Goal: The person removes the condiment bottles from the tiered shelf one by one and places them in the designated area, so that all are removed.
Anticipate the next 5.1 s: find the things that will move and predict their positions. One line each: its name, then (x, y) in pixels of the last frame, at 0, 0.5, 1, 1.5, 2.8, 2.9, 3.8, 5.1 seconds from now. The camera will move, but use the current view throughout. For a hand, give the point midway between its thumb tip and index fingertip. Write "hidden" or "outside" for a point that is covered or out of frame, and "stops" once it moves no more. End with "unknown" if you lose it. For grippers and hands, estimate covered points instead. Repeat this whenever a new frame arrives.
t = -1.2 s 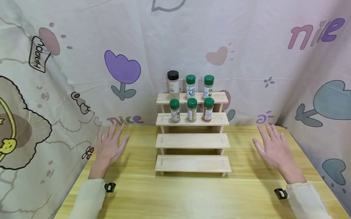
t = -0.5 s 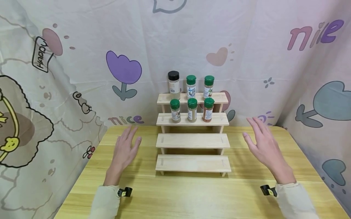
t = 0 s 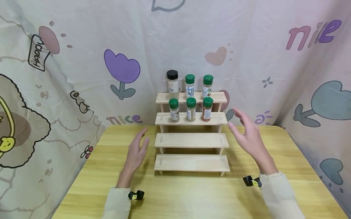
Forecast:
green-capped red spice bottle: (207, 109) (207, 109) (207, 109) (206, 109) (221, 119) (224, 121) (241, 125) (235, 134)
left hand: (143, 134) (150, 135) (152, 136) stops
right hand: (229, 116) (218, 104) (208, 100) (206, 100) (223, 111) (227, 113) (244, 118) (237, 129)

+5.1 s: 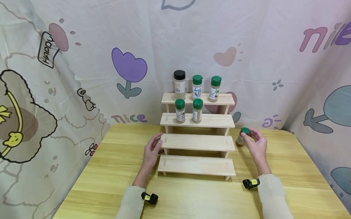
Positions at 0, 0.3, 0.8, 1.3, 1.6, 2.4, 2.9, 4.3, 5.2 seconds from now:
green-capped tan spice bottle: (197, 111) (197, 111) (197, 111) (197, 111) (197, 111) (197, 111) (197, 111) (200, 110) (217, 119)
right hand: (244, 132) (244, 132) (245, 131) (250, 123) (243, 123) (226, 117) (211, 106) (199, 102) (219, 111)

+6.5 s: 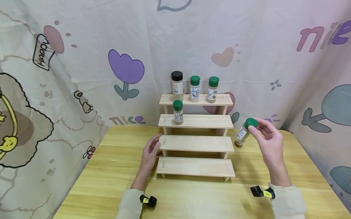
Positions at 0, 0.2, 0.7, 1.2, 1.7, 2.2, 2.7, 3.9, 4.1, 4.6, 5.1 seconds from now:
green-capped tan spice bottle: (246, 130) (248, 131) (255, 131) (260, 133) (256, 138) stops
right hand: (250, 124) (252, 125) (259, 125) (264, 128) (259, 132) (258, 134) (258, 134) (252, 125) (246, 126) (236, 128) (222, 130)

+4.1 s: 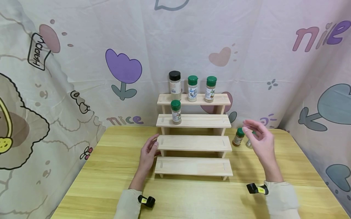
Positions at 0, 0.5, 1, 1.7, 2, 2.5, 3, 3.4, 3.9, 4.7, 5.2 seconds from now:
green-capped gray spice bottle: (176, 112) (176, 112) (176, 112) (176, 112) (176, 112) (176, 112) (176, 112) (176, 112) (177, 112) (188, 114) (202, 122)
right hand: (244, 125) (234, 127) (220, 130) (201, 121) (193, 114) (180, 105) (171, 102) (170, 104) (171, 104) (183, 106) (199, 115)

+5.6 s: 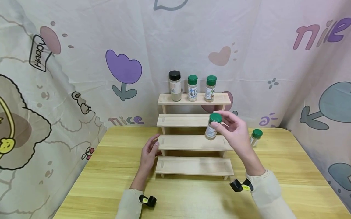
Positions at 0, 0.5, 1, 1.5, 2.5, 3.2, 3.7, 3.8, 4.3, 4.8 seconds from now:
green-capped gray spice bottle: (213, 127) (232, 129) (249, 128) (264, 127) (270, 134) (267, 139) (268, 140) (268, 140) (273, 139) (273, 139)
right hand: (211, 119) (233, 122) (251, 122) (267, 121) (276, 128) (272, 132) (272, 134) (272, 135) (279, 131) (278, 125)

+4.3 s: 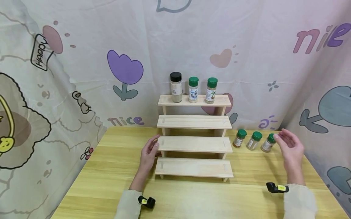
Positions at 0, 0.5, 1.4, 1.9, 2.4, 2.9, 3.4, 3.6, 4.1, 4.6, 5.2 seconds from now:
green-capped spice bottle with leafy label: (211, 91) (211, 91) (211, 91) (211, 91) (211, 91) (211, 91) (211, 91) (211, 91) (211, 91) (212, 91) (220, 97)
right hand: (279, 133) (278, 128) (255, 125) (244, 119) (232, 102) (223, 88) (214, 79) (211, 78) (208, 79) (209, 80) (219, 86)

